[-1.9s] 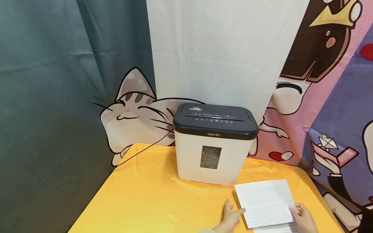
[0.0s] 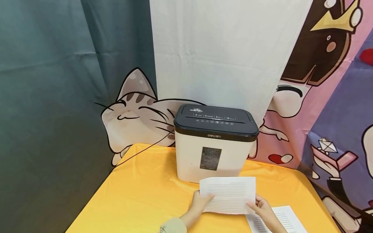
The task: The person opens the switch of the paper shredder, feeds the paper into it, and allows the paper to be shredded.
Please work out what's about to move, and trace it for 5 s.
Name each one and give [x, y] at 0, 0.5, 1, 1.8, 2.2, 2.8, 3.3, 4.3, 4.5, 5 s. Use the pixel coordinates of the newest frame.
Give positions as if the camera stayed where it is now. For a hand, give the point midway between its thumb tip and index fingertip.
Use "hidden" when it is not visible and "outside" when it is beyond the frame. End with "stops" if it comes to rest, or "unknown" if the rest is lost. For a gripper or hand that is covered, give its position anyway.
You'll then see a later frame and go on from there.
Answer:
printed white paper sheet: [228, 195] [223, 200] [219, 203] [212, 200] [210, 198] [212, 188] [213, 180] [217, 158] [217, 152] [219, 137]
left hand: [212, 195] [207, 197] [203, 200] [195, 198] [193, 196] [195, 186] [196, 177] [196, 155] [194, 151] [195, 135]
right hand: [247, 200] [237, 205] unknown

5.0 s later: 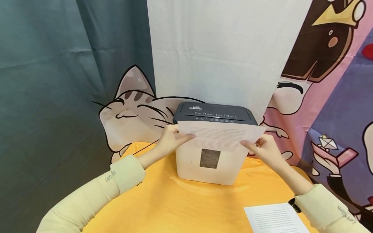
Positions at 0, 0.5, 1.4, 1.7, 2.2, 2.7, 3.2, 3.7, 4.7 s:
printed white paper sheet: [219, 136] [221, 125] [223, 111] [221, 105] [220, 104] [219, 103] [220, 103] [220, 105] [218, 110]
left hand: [195, 134] [196, 123] [193, 113] [198, 104] [199, 101] [199, 100] [199, 101] [200, 103] [196, 110]
right hand: [241, 140] [247, 129] [248, 115] [246, 109] [243, 107] [241, 106] [242, 106] [241, 109] [240, 117]

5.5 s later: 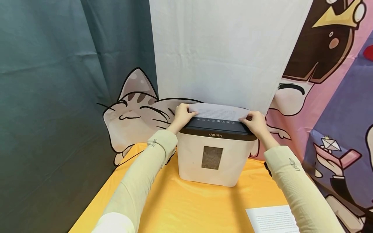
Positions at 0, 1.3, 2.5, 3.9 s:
left hand: [195, 113] [200, 113] [218, 155] [220, 195]
right hand: [242, 120] [246, 119] [273, 143] [288, 192]

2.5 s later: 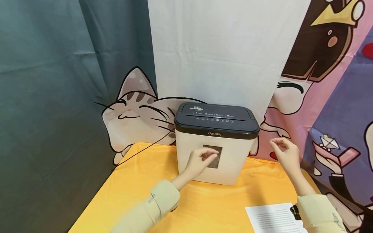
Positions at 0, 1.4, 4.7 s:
left hand: [217, 154] [219, 193] [237, 217]
right hand: [272, 142] [287, 191] unknown

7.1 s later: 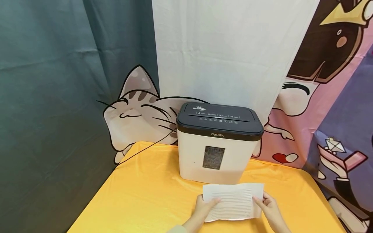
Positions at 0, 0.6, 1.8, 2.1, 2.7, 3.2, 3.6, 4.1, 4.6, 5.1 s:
printed white paper sheet: [233, 202] [224, 202] [217, 183] [218, 172] [221, 156] [222, 164] [221, 163] [214, 148] [210, 133] [216, 126]
left hand: [214, 198] [209, 198] [200, 179] [201, 168] [203, 151] [214, 152] [219, 157] [207, 143] [197, 131] [200, 125]
right hand: [253, 195] [241, 201] [241, 187] [242, 175] [250, 157] [240, 152] [232, 151] [244, 139] [242, 144] [235, 139]

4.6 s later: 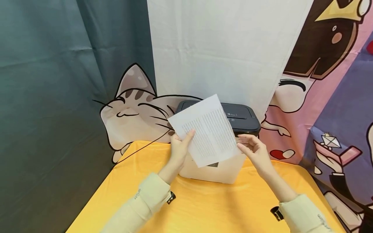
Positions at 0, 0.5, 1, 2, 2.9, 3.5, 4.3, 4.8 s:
printed white paper sheet: [207, 131] [213, 124] [217, 123] [226, 108] [222, 98] [220, 102] [218, 108] [217, 111]
left hand: [194, 129] [197, 123] [199, 126] [197, 106] [196, 97] [195, 101] [193, 109] [193, 105]
right hand: [239, 142] [232, 137] [239, 130] [246, 105] [246, 95] [242, 101] [240, 112] [239, 113]

